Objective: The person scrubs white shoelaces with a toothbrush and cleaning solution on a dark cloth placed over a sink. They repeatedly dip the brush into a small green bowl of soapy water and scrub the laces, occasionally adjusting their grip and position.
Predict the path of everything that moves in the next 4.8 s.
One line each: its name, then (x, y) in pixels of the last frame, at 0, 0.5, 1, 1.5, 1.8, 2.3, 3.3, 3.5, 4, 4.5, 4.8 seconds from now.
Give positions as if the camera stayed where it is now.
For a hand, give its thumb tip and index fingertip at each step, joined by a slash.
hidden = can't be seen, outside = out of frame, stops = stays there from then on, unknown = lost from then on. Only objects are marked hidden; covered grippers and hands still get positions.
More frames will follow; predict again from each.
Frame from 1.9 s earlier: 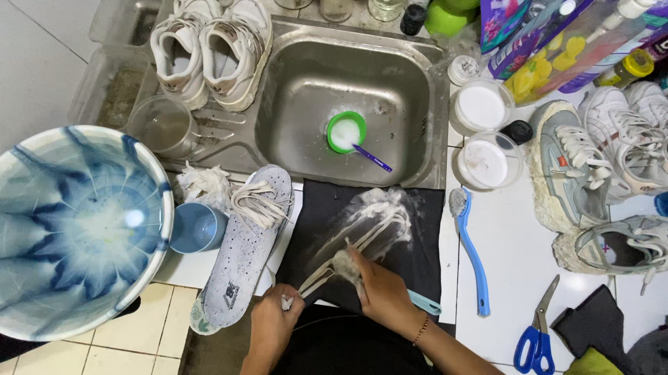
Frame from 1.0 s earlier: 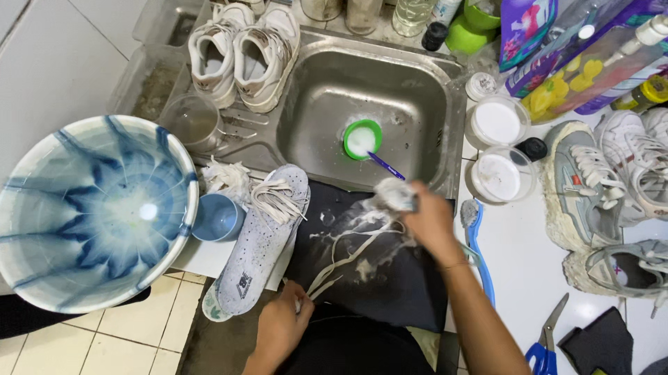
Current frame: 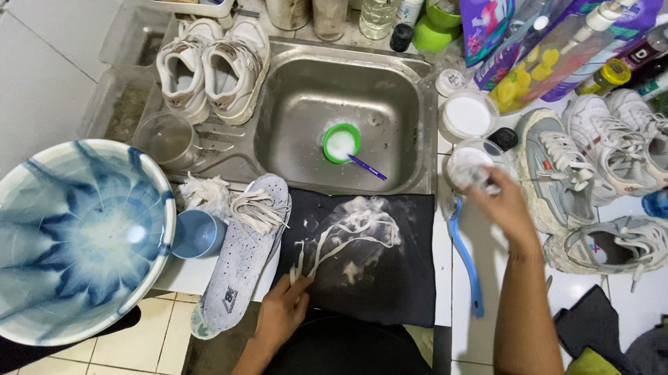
white shoelaces: (342, 240) (340, 240) (339, 245) (331, 249) (339, 240) stops
scrub brush with pale teal handle: (501, 203) (513, 183) (494, 229) (413, 242) (360, 278) (380, 275) (421, 252) (373, 278) (367, 287) (425, 246) (395, 276)
left hand: (302, 291)/(310, 279) (299, 283)/(304, 269) (303, 291)/(301, 289) (300, 284)/(299, 284) (299, 284)/(297, 283) (299, 285)/(297, 285) (297, 285)/(294, 285) (298, 285)/(295, 285) (298, 284)/(294, 284) (315, 286)/(296, 284) (303, 279)/(296, 282)
right hand: (469, 186)/(474, 169) (469, 176)/(465, 153) (452, 198)/(462, 205) (381, 223)/(371, 202) (328, 273)/(305, 252) (326, 248)/(332, 260) (383, 240)/(380, 220) (332, 260)/(317, 267) (331, 279)/(324, 251) (420, 206)/(421, 198) (375, 257)/(368, 231)

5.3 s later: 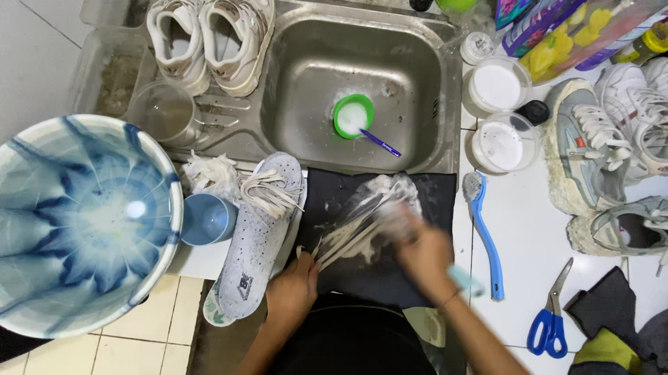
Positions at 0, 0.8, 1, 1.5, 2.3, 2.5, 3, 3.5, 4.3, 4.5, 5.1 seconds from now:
white shoelaces: (351, 233) (365, 230) (356, 235) (357, 233) (355, 234) (355, 236) (351, 236) (351, 237) (376, 233) (390, 220) (414, 230)
scrub brush with pale teal handle: (430, 250) (381, 281) (431, 250) (449, 237) (465, 225) (446, 227) (431, 230) (437, 236) (464, 243) (461, 243) (528, 254)
left hand: (317, 265)/(308, 271) (314, 268)/(307, 272) (310, 271)/(306, 274) (310, 275)/(306, 276) (307, 276)/(304, 278) (308, 276)/(303, 277) (306, 274)/(304, 279) (306, 275)/(304, 278) (339, 275)/(328, 266) (387, 240)/(379, 220) (388, 246)/(389, 244)
right hand: (397, 231)/(403, 202) (330, 271)/(325, 248) (397, 239)/(399, 214) (410, 209)/(418, 188) (475, 179)/(463, 188) (437, 212)/(429, 214) (398, 212)/(398, 185) (392, 212)/(401, 187) (444, 218)/(441, 199) (449, 214)/(444, 199) (508, 225)/(498, 196)

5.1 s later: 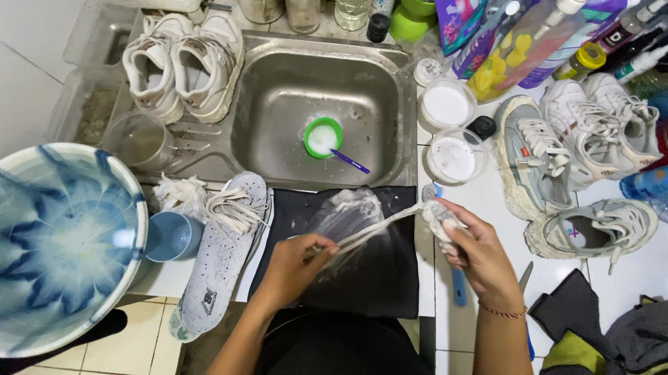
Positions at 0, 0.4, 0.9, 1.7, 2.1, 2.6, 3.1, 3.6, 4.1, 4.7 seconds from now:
white shoelaces: (360, 235) (378, 237) (332, 263) (309, 264) (310, 261) (317, 255) (320, 252) (314, 256) (322, 247) (311, 256)
scrub brush with pale teal handle: (463, 252) (480, 271) (427, 236) (364, 278) (365, 284) (398, 265) (405, 249) (380, 261) (401, 238) (367, 275)
left hand: (335, 251)/(338, 249) (367, 245)/(371, 242) (296, 265)/(301, 278) (280, 270)/(290, 279) (276, 270)/(279, 285) (278, 267)/(279, 284) (277, 270)/(281, 285) (279, 269)/(282, 283) (275, 273)/(280, 285) (278, 274)/(278, 287)
right hand: (443, 226)/(436, 200) (459, 250)/(445, 209) (397, 216)/(395, 192) (329, 254)/(322, 248) (331, 265)/(327, 241) (368, 237)/(372, 217) (375, 227)/(381, 205) (354, 230)/(356, 254) (379, 215)/(387, 198) (330, 259)/(333, 236)

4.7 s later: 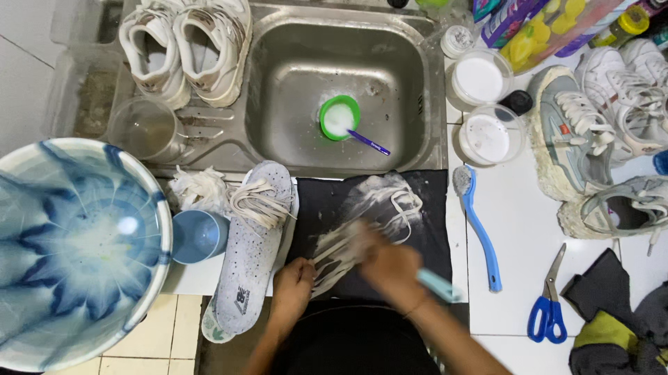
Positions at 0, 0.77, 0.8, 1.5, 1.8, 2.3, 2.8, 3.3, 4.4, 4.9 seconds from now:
white shoelaces: (342, 247) (360, 242) (363, 241) (358, 244) (364, 235) (360, 235) (372, 234) (386, 227) (372, 230) (388, 247)
scrub brush with pale teal handle: (404, 266) (443, 231) (441, 234) (430, 263) (394, 269) (441, 251) (474, 234) (487, 255) (428, 255) (436, 264)
left hand: (310, 267)/(311, 280) (319, 270)/(321, 272) (320, 270)/(321, 272) (330, 252)/(323, 256) (324, 252)/(321, 258) (322, 252)/(320, 257) (325, 252)/(322, 260) (374, 235)/(367, 226) (342, 251)/(339, 249) (376, 245)/(367, 251)
right hand: (364, 250)/(364, 226) (421, 207)/(418, 194) (425, 206)/(417, 198) (381, 250)/(387, 224) (356, 262)/(349, 238) (397, 242)/(401, 210) (435, 216)/(436, 191) (483, 223)/(482, 214) (379, 244)/(370, 220) (403, 236)/(412, 242)

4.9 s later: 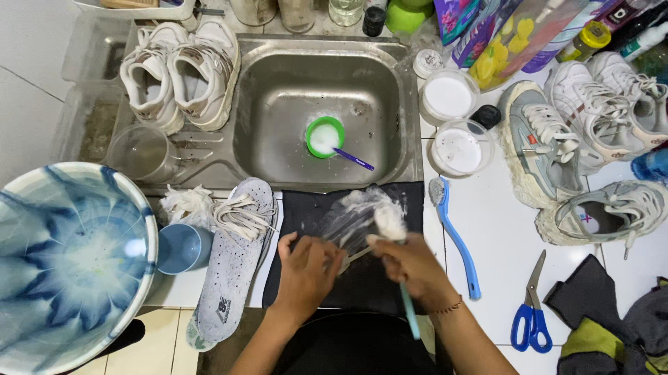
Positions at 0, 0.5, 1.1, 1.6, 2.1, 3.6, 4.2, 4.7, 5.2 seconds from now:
white shoelaces: (355, 253) (339, 267) (377, 201) (354, 239) (367, 254) (325, 256) (334, 252) (337, 249) (333, 255)
scrub brush with pale teal handle: (402, 269) (419, 220) (533, 126) (435, 217) (437, 217) (385, 263) (415, 233) (424, 227) (405, 233)
left hand: (343, 251)/(332, 256) (318, 218)/(325, 180) (312, 247)/(313, 272) (312, 289)/(309, 290) (348, 291)/(330, 240) (316, 279)/(312, 290) (315, 281)/(306, 299) (316, 280)/(311, 296) (310, 283)/(316, 285)
right hand: (370, 242)/(379, 248) (377, 231)/(368, 222) (494, 127)/(500, 95) (410, 191)/(410, 195) (417, 204)/(406, 200) (354, 255)/(335, 237) (375, 213)/(368, 195) (384, 214)/(377, 196) (366, 218)/(386, 186)

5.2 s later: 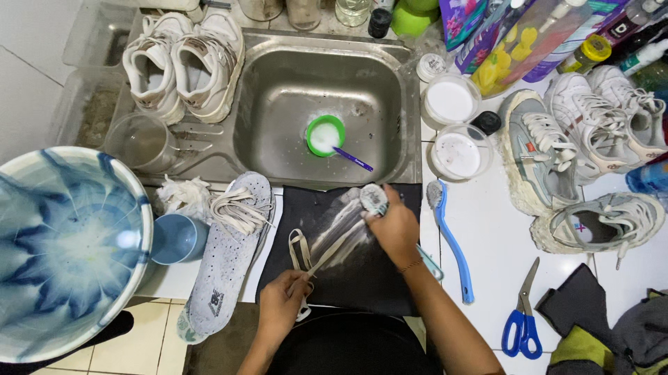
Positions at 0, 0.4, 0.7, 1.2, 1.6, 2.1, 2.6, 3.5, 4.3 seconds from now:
white shoelaces: (329, 251) (330, 252) (333, 247) (334, 246) (351, 228) (332, 250) (354, 219) (317, 263) (337, 244)
scrub brush with pale teal handle: (402, 232) (418, 245) (419, 255) (419, 240) (432, 243) (394, 256) (373, 259) (366, 249) (416, 222)
left hand: (305, 277)/(311, 280) (310, 282)/(312, 274) (311, 281)/(314, 279) (311, 283)/(314, 278) (360, 237)/(353, 229) (341, 218)/(343, 206) (316, 243)/(308, 234) (305, 246)/(298, 239) (299, 251)/(298, 240)
right hand: (364, 215)/(385, 185) (371, 225)/(381, 215) (388, 239)/(378, 219) (381, 219)/(381, 197) (401, 227)/(425, 209) (375, 242)/(375, 230) (330, 249)/(332, 227) (328, 251)/(323, 229) (384, 211)/(389, 191)

